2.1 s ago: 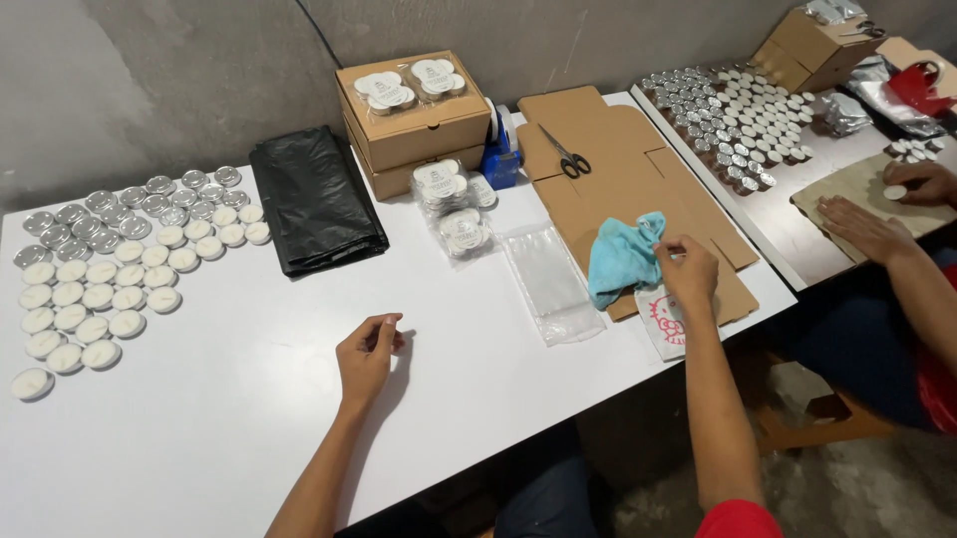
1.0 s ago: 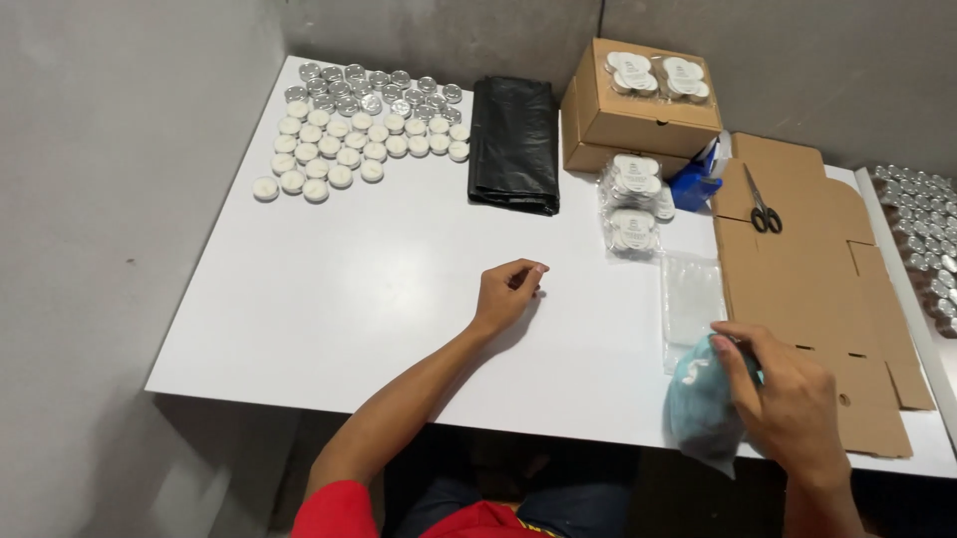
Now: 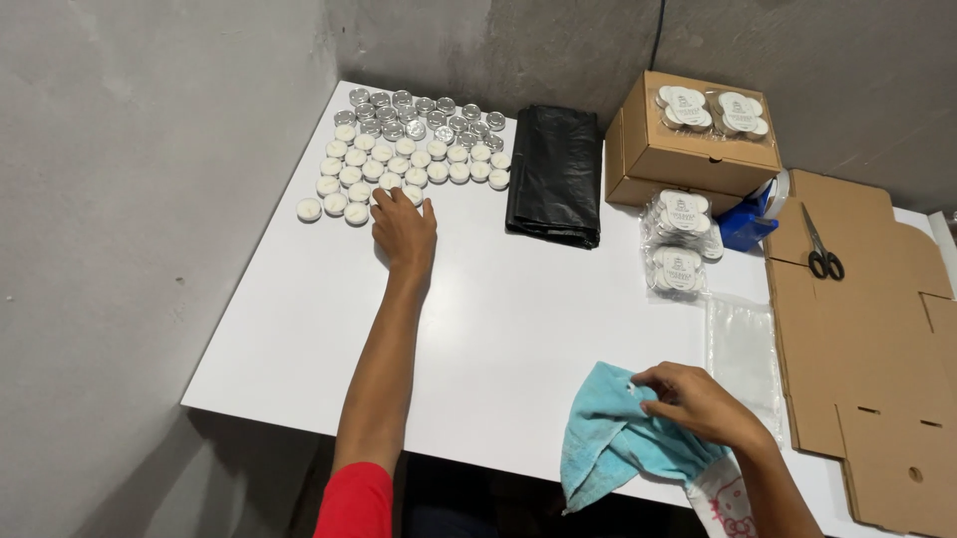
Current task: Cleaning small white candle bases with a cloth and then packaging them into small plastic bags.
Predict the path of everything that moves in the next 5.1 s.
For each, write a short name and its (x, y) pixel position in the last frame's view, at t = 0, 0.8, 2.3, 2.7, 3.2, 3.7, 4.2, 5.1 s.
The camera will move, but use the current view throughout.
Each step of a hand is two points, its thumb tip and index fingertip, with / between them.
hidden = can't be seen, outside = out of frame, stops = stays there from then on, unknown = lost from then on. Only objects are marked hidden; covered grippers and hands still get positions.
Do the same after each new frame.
turquoise cloth with white printed end: (628, 438) (613, 401) (595, 390) stops
small white tealight candle: (413, 194) (564, 280) (571, 300) stops
left hand: (425, 205)/(396, 196) (569, 300)/(559, 268) (576, 312)/(572, 283) (580, 314)/(578, 282) (581, 315)/(579, 283) (578, 318)/(575, 285) (579, 318)/(578, 286) (583, 318)/(584, 283)
right hand: (646, 403)/(635, 382) (606, 293)/(603, 286) (598, 300)/(582, 290) (586, 307)/(581, 293) (581, 313)/(578, 291) (585, 315)/(584, 307) (583, 313)/(578, 293) (586, 315)/(578, 292)

